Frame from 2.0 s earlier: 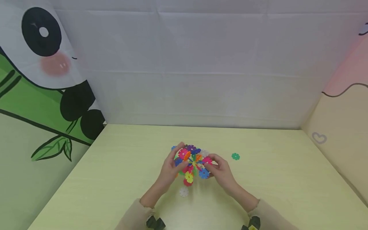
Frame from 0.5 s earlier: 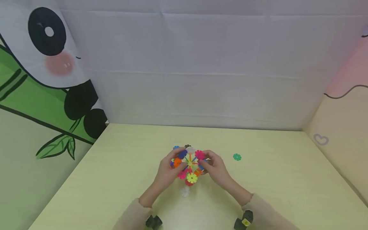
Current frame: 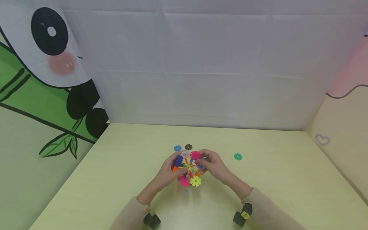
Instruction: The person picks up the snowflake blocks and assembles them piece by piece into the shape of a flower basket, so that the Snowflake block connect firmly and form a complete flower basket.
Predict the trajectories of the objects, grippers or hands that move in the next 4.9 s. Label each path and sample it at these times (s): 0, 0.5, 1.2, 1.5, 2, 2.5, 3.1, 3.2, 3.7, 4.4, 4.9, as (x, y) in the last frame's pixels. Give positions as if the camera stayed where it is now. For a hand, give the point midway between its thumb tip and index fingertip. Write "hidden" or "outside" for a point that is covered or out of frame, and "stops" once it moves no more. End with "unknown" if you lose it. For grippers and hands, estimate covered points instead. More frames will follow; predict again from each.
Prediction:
multicolored snowflake block basket: (189, 168) (187, 167) (191, 163) (190, 157) (192, 157) (192, 157) (194, 157) (194, 157) (196, 157) (201, 159) (208, 158)
dark green snowflake block: (238, 157) (238, 155) (237, 154) (216, 156) (208, 157) (207, 157) (206, 157) (206, 157) (207, 157) (214, 157) (219, 156)
left hand: (183, 160) (180, 159) (182, 153) (182, 150) (184, 149) (183, 150) (186, 151) (186, 152) (188, 153) (190, 156) (195, 157)
right hand: (190, 159) (223, 148) (229, 153) (211, 154) (203, 156) (202, 155) (201, 155) (201, 155) (202, 156) (202, 158) (209, 156)

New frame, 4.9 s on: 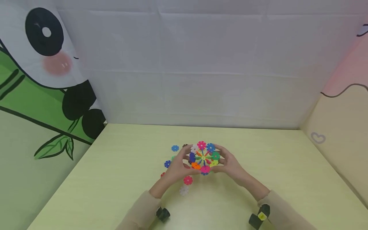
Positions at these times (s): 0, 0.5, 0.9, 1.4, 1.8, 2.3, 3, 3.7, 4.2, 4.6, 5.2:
multicolored snowflake block basket: (204, 158) (217, 152) (230, 149) (240, 154) stops
dark green snowflake block: (216, 156) (227, 149) (240, 147) (250, 150) stops
white snowflake block: (184, 190) (184, 190) (184, 190) (184, 190) (184, 190) (184, 190) (185, 190) (178, 188) (177, 176) (180, 171) (184, 167)
red snowflake block: (188, 180) (188, 180) (188, 180) (188, 180) (188, 180) (188, 180) (188, 180) (188, 180) (188, 180) (192, 179) (192, 164)
left hand: (192, 157) (205, 150) (218, 147) (229, 151) (224, 151) (191, 169) (179, 190) (172, 187) (173, 177) (174, 172) (180, 168)
right hand: (206, 156) (218, 149) (231, 146) (240, 150) (242, 148) (236, 146) (207, 164) (184, 177) (183, 179) (187, 176) (188, 163)

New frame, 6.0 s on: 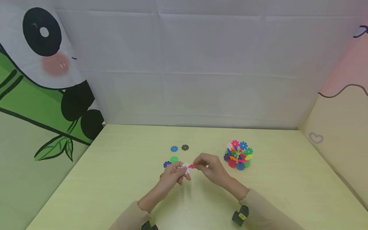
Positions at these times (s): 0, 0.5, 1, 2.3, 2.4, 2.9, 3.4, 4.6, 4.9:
white snowflake block: (186, 169) (184, 171) (174, 177) (182, 180) (182, 180) (184, 182) (184, 181) (179, 183) (177, 181)
red snowflake block: (192, 166) (189, 168) (177, 170) (184, 172) (185, 173) (187, 174) (186, 174) (181, 175) (179, 174)
pink snowflake block: (186, 171) (186, 171) (186, 171) (188, 166) (188, 166) (190, 167) (189, 167) (182, 168) (180, 166)
left hand: (183, 169) (180, 169) (169, 174) (176, 177) (176, 177) (179, 178) (178, 178) (173, 181) (171, 180)
right hand: (188, 166) (186, 166) (181, 168) (182, 163) (182, 164) (183, 165) (182, 165) (179, 147) (182, 150)

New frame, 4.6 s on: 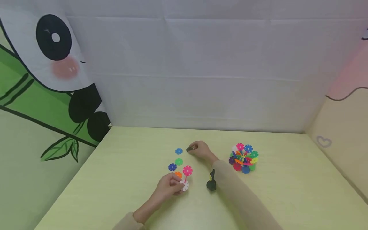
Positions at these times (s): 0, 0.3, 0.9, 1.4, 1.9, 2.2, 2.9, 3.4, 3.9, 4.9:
white snowflake block: (185, 185) (183, 184) (184, 180) (189, 182) (188, 180) (185, 184) (188, 188) (187, 190) (170, 187) (170, 188)
red snowflake block: (186, 178) (184, 177) (186, 173) (191, 175) (190, 173) (188, 177) (189, 181) (188, 182) (171, 180) (171, 181)
pink snowflake block: (187, 171) (186, 169) (187, 165) (192, 167) (193, 166) (191, 170) (190, 172) (190, 173) (172, 172) (172, 173)
dark brown snowflake block: (189, 149) (192, 151) (199, 161) (200, 162) (200, 163) (197, 166) (196, 167) (194, 169) (178, 165) (178, 166)
light green snowflake block: (179, 162) (179, 162) (179, 162) (179, 162) (179, 162) (179, 162) (179, 162) (179, 162) (179, 162) (187, 162)
left hand: (178, 184) (177, 183) (178, 178) (182, 180) (183, 173) (185, 167) (186, 168) (186, 169) (169, 168) (167, 169)
right hand: (184, 149) (187, 152) (194, 160) (195, 162) (195, 162) (193, 164) (192, 167) (190, 168) (181, 160) (180, 162)

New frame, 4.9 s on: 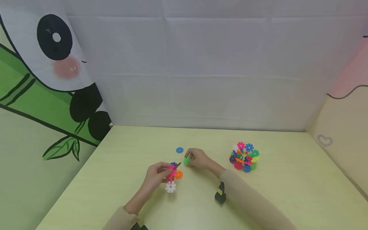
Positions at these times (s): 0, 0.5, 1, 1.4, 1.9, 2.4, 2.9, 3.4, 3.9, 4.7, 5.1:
white snowflake block: (171, 187) (179, 187) (183, 190) (182, 190) (178, 186) (160, 178) (159, 178) (173, 182) (184, 186) stops
red snowflake block: (171, 180) (179, 180) (185, 183) (183, 183) (179, 179) (161, 170) (159, 171) (173, 174) (185, 178) stops
pink snowflake block: (173, 172) (182, 172) (188, 174) (187, 175) (181, 172) (162, 163) (161, 163) (175, 167) (186, 170) stops
dark brown snowflake block: (178, 165) (187, 166) (193, 170) (193, 172) (187, 166) (167, 156) (166, 157) (179, 160) (191, 164) stops
light green snowflake block: (187, 161) (198, 162) (200, 166) (199, 168) (193, 162) (172, 152) (170, 153) (184, 157) (196, 160) stops
orange snowflake block: (179, 174) (179, 174) (179, 174) (179, 174) (179, 174) (179, 174) (179, 175) (196, 160) (205, 159) stops
left hand: (168, 168) (178, 168) (184, 171) (184, 172) (177, 168) (157, 161) (156, 161) (170, 164) (181, 167) stops
right hand: (181, 161) (191, 161) (194, 165) (193, 167) (188, 161) (176, 169) (174, 175) (190, 161) (199, 160) stops

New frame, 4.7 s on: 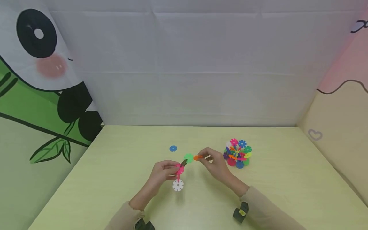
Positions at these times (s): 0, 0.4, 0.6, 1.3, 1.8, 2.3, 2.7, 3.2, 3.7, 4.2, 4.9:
white snowflake block: (178, 185) (180, 185) (181, 184) (183, 192) (179, 193) (153, 187) (147, 188) (152, 188) (168, 192) (174, 194) (176, 193)
red snowflake block: (179, 178) (181, 178) (181, 176) (182, 184) (178, 185) (153, 179) (146, 180) (151, 181) (167, 184) (173, 186) (175, 185)
pink snowflake block: (180, 169) (182, 169) (182, 168) (181, 175) (177, 177) (151, 171) (145, 172) (149, 172) (166, 176) (172, 177) (175, 177)
dark brown snowflake block: (184, 163) (186, 163) (186, 162) (185, 168) (181, 169) (154, 164) (148, 165) (153, 165) (171, 169) (177, 170) (179, 170)
light green snowflake block: (189, 158) (190, 159) (191, 158) (189, 162) (185, 162) (159, 158) (153, 159) (159, 159) (176, 163) (181, 164) (184, 164)
orange snowflake block: (197, 157) (198, 157) (199, 157) (196, 160) (192, 161) (167, 156) (160, 156) (165, 157) (183, 162) (188, 164) (190, 163)
dark blue snowflake block: (167, 164) (167, 164) (167, 164) (167, 164) (167, 164) (167, 164) (166, 164) (176, 165) (194, 160) (198, 161) (197, 162)
left hand: (174, 166) (177, 166) (179, 162) (183, 159) (179, 160) (153, 155) (146, 156) (152, 157) (170, 160) (176, 162) (177, 162)
right hand: (193, 157) (193, 157) (194, 157) (192, 161) (187, 161) (173, 159) (161, 162) (171, 164) (190, 158) (192, 159) (192, 160)

